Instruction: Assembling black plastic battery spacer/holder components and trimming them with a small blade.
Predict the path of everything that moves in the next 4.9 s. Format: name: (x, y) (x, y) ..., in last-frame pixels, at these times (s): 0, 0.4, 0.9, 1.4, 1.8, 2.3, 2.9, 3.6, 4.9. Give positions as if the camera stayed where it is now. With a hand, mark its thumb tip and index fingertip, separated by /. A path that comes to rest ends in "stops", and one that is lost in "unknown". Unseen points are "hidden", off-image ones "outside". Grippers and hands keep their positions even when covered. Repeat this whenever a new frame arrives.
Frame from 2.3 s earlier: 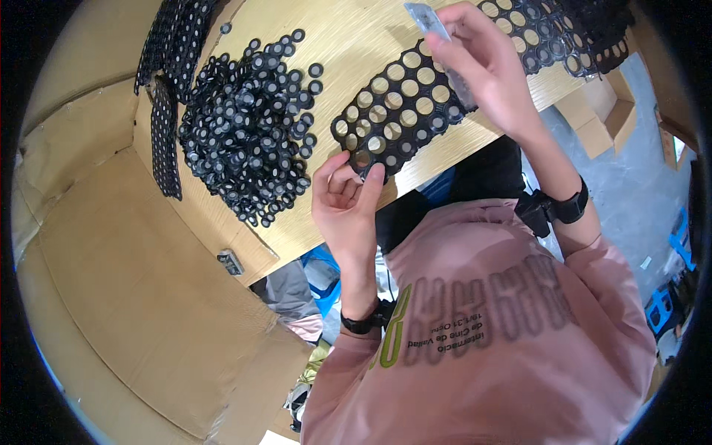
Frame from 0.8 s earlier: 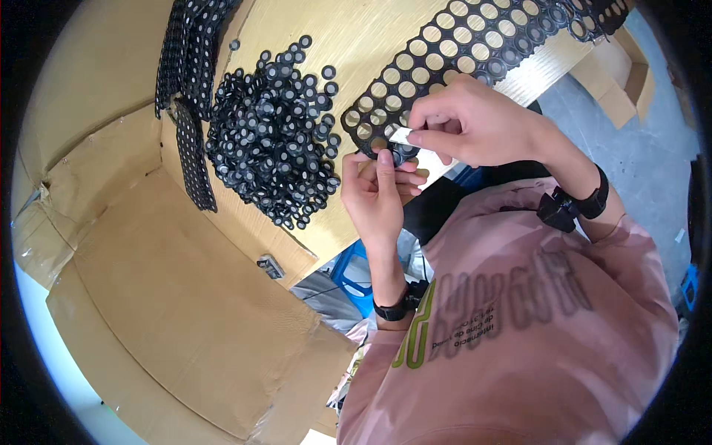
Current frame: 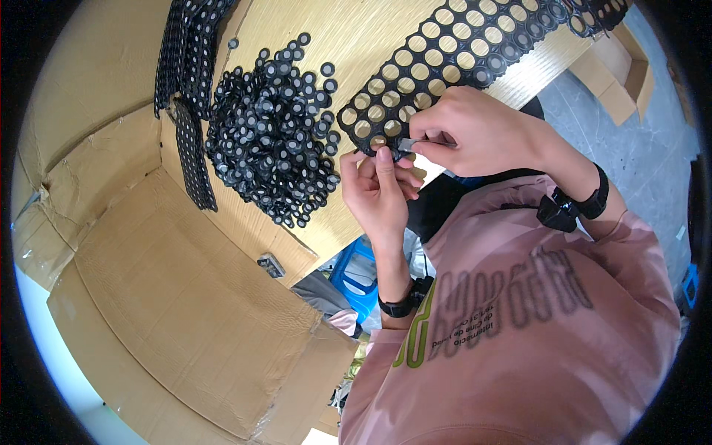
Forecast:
black perforated spacer sheet: (447, 58) (447, 58) (444, 59) (440, 55) (441, 54) (438, 55) (438, 55) (442, 51) (437, 47)
small metal blade: (407, 145) (404, 142) (401, 142) (412, 111) (412, 127) (409, 127) (408, 128) (403, 125) hidden
left hand: (383, 148)/(379, 152) (385, 147)/(380, 155) (386, 147)/(383, 158) (385, 137)/(380, 134) (389, 137)/(385, 134) (393, 137)/(384, 127) (392, 137)/(384, 128) (391, 137)/(387, 123) (383, 134)/(383, 121)
right hand: (425, 145)/(440, 146) (420, 144)/(435, 145) (410, 147)/(425, 148) (429, 114)/(437, 111) (430, 128)/(444, 128) (432, 131)/(440, 131) (431, 131)/(443, 132) (417, 130)/(430, 131) (407, 144)/(422, 137)

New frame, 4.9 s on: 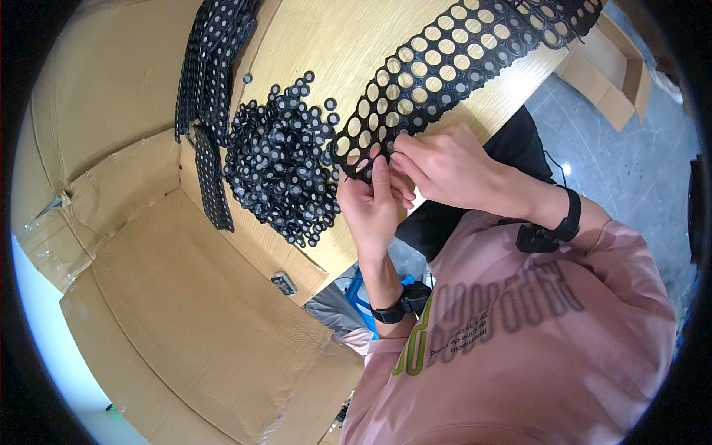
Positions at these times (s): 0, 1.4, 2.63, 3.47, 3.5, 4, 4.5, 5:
black perforated spacer sheet: (425, 78) (420, 71) (416, 70) (418, 73) (419, 72) (408, 67) stops
small metal blade: hidden (393, 131) (396, 131) (392, 129) (392, 129) (398, 108) (407, 112) (405, 119)
left hand: (381, 159)/(382, 148) (388, 148)/(390, 146) (378, 140)/(373, 137) (382, 142)/(373, 139) (382, 141)/(373, 138) (385, 143)/(376, 135) (392, 132)/(390, 128) (385, 131)/(381, 127)
right hand: (401, 168)/(415, 160) (405, 127)/(421, 121) (411, 129)/(421, 128) (404, 129)/(418, 128) (403, 128)/(418, 126) (410, 113)/(421, 112) (422, 112)/(427, 110) (421, 116)/(429, 115)

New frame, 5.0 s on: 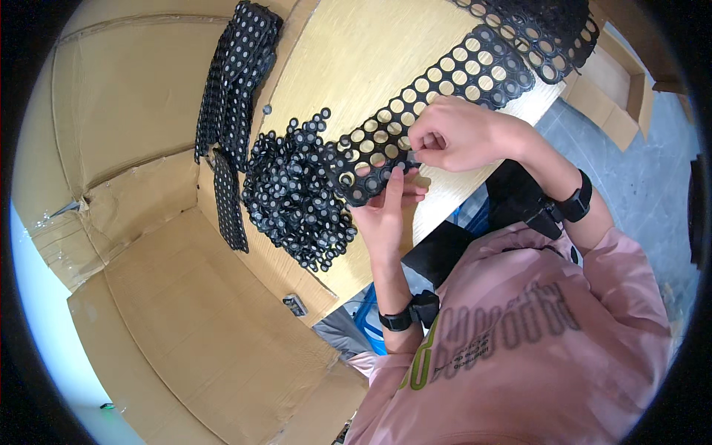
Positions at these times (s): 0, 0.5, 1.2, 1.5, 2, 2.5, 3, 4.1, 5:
small metal blade: (413, 157) (410, 158) (418, 146) (423, 149) (421, 149) (417, 148) (419, 139) (420, 143) (415, 146)
left hand: (395, 168)/(391, 164) (394, 164)/(390, 162) (397, 162)/(393, 157) (399, 159)/(406, 157) (402, 157)/(408, 153) (402, 157)/(408, 156) (399, 157)/(405, 156) (397, 153)/(415, 158) (398, 154)/(412, 159)
right hand: (427, 155)/(435, 153) (425, 155)/(434, 154) (428, 142)/(438, 142) stops

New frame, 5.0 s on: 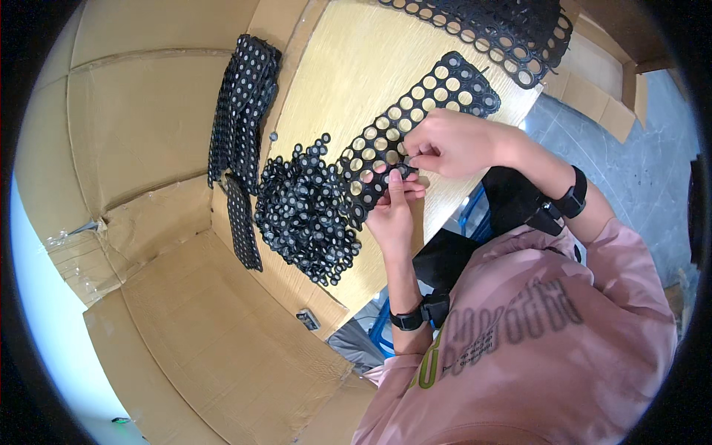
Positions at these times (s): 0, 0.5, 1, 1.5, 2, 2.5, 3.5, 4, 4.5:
small metal blade: (408, 161) (446, 152) (444, 154) (420, 152) (416, 152) (454, 144) (427, 150) (425, 152) (417, 149)
left hand: (395, 170)/(409, 173) (404, 158)/(420, 166) (402, 162)/(421, 168) (402, 157)/(410, 158) (407, 157)/(415, 158) (397, 162)/(412, 166) (404, 161)/(398, 156) stops
right hand: (423, 159)/(434, 158) (423, 147)/(436, 148) (430, 149)/(443, 150) (433, 151)/(445, 149) (432, 150)/(446, 147) (426, 140)/(439, 143) (438, 150)/(449, 150) (439, 151)/(452, 148) (431, 149)/(443, 148)

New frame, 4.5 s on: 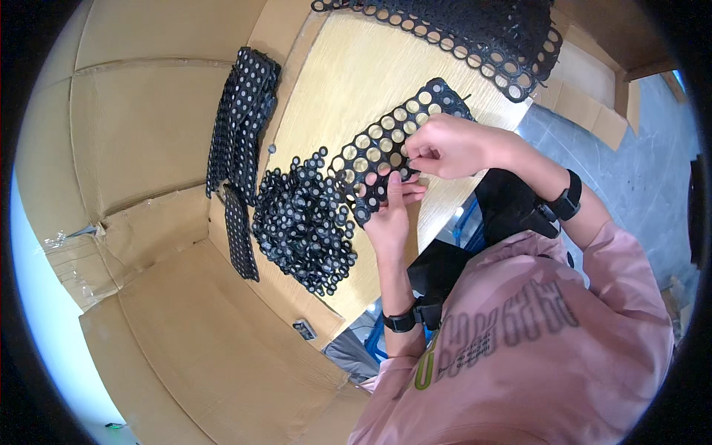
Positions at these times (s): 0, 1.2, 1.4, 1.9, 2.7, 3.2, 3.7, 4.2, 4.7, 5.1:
black perforated spacer sheet: (392, 142) (391, 146) (389, 145) (388, 146) (381, 157) (386, 155) (381, 157) (384, 154) (389, 149) (389, 149)
small metal blade: (409, 162) (425, 154) (423, 155) (424, 150) (427, 142) (433, 147) (428, 150) (429, 146) (431, 146) (448, 135)
left hand: (395, 174)/(392, 168) (406, 160)/(415, 159) (407, 158)/(411, 156) (406, 164)/(402, 159) (411, 157)/(411, 155) (422, 153)/(436, 157) (419, 152)/(424, 148) (421, 149)/(412, 145) (428, 144)/(420, 142) (431, 142)/(426, 138)
right hand: (423, 162)/(435, 162) (436, 154)/(447, 153) (434, 155)/(446, 152) (430, 159)/(441, 157) (427, 137)/(437, 139) (438, 144)/(444, 139) (435, 147)/(436, 141) (434, 141)/(438, 137) stops

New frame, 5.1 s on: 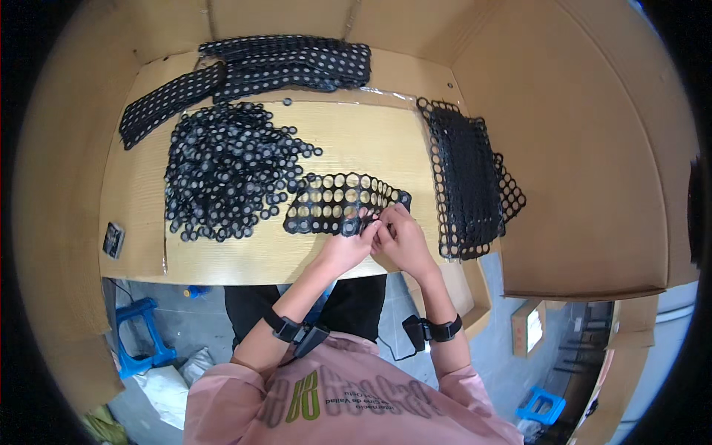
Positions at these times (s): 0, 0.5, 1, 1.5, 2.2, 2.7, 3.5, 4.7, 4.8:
black perforated spacer sheet: (347, 200) (353, 187) (360, 180) (349, 185) (353, 189) (351, 184) (350, 188) stops
small metal blade: (393, 232) (409, 238) (417, 222) (400, 233) (403, 239) (399, 242) (398, 247) stops
left hand: (376, 225)/(373, 220) (382, 207)/(372, 218) (382, 201)/(380, 214) (386, 208)/(380, 216) (378, 207)/(376, 218) (378, 208)/(367, 220) (380, 211)/(373, 220) (379, 215)/(366, 229) (377, 217)/(363, 229)
right hand: (382, 225)/(384, 226) (402, 213)/(397, 218) (422, 196)/(414, 198) (403, 207)/(398, 215) (399, 216)/(396, 225) (392, 222)/(392, 227) (391, 223)/(394, 227) (389, 227)/(393, 232) (386, 228)/(393, 232)

